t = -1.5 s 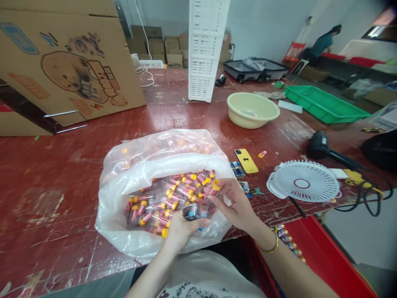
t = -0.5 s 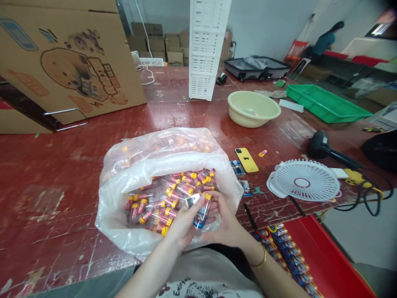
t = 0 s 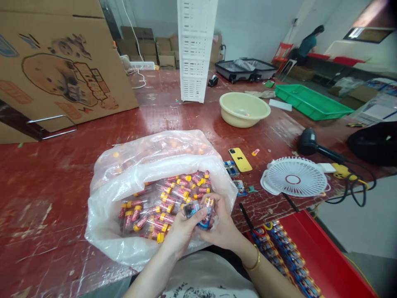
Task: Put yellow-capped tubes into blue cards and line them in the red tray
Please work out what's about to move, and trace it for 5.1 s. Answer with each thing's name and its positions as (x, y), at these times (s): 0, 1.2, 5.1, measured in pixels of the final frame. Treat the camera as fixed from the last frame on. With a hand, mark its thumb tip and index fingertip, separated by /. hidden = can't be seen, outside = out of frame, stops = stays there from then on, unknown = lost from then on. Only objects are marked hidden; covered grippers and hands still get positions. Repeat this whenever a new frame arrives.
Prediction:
stack of blue cards: (190, 210) (197, 214) (24, 206)
flattened cardboard box with bear print: (62, 66) hidden outside
yellow-capped tube: (207, 210) (303, 269) hidden
blue card: (205, 219) (299, 272) hidden
left hand: (206, 209)/(208, 203) (213, 216)/(207, 211) (20, 196)/(28, 196)
right hand: (196, 231)/(205, 201) (297, 264)/(315, 259) unknown

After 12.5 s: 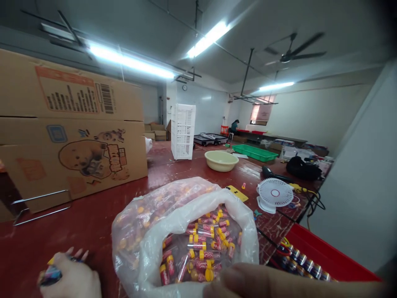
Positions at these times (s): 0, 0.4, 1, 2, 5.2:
stack of blue cards: hidden hidden (241, 254) outside hidden
yellow-capped tube: hidden hidden (238, 239) outside hidden
blue card: hidden hidden (249, 254) outside hidden

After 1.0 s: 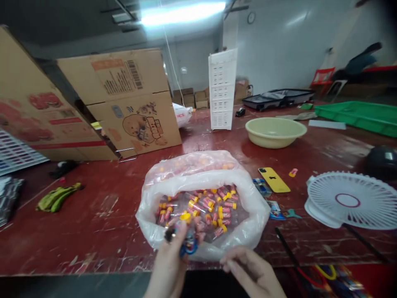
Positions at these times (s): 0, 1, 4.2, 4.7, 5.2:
stack of blue cards: (180, 238) outside hidden hidden (184, 221)
yellow-capped tube: (187, 225) outside hidden hidden hidden
blue card: (190, 243) outside hidden hidden hidden
left hand: (183, 220)/(184, 217) outside unknown

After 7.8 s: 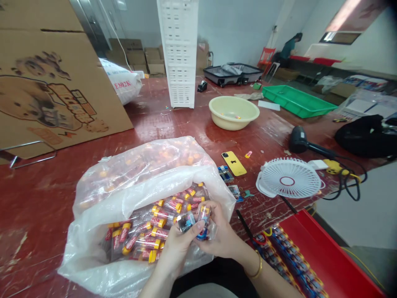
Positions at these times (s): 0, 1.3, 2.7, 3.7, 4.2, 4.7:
stack of blue cards: (187, 222) hidden (182, 229) (192, 223) (199, 236) (195, 230)
yellow-capped tube: (204, 217) (319, 283) hidden hidden hidden hidden
blue card: (202, 229) (315, 285) hidden hidden hidden hidden
yellow-capped tube: hidden hidden (203, 205) (208, 219) (234, 220) outside
blue card: hidden hidden (196, 233) (205, 231) (230, 230) outside
right hand: (196, 240)/(201, 210) (313, 290)/(330, 283) (203, 207)/(207, 204) (203, 241)/(205, 211) (230, 238)/(238, 212) outside

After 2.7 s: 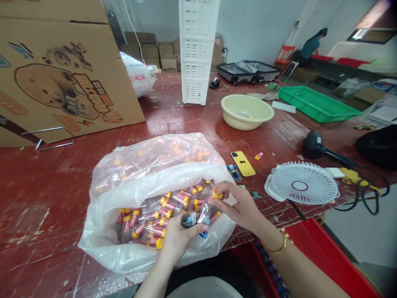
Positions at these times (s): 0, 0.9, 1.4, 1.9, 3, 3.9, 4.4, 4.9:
stack of blue cards: (191, 220) (201, 215) (207, 229) (202, 223) (183, 218) (181, 221) (192, 230) (195, 227)
yellow-capped tube: (213, 199) (217, 213) (243, 217) outside hidden hidden hidden hidden
blue card: (204, 225) (214, 224) (239, 227) outside hidden hidden hidden hidden
yellow-capped tube: hidden hidden hidden hidden (207, 194) (212, 198) (205, 218) (210, 223)
blue card: hidden hidden hidden hidden hidden (193, 227) (199, 242) (207, 235)
left hand: (209, 227)/(200, 227) (216, 216)/(217, 215) (216, 218)/(216, 212) (210, 215)/(212, 210) (195, 212)/(194, 219) (200, 225)/(190, 228) (205, 224)/(208, 225) (210, 226)/(211, 224)
right hand: (214, 201)/(218, 199) (211, 233)/(215, 206) (237, 234)/(248, 210) outside (214, 211)/(205, 200) (215, 199)/(216, 191) (209, 212)/(211, 213) (203, 243)/(209, 215)

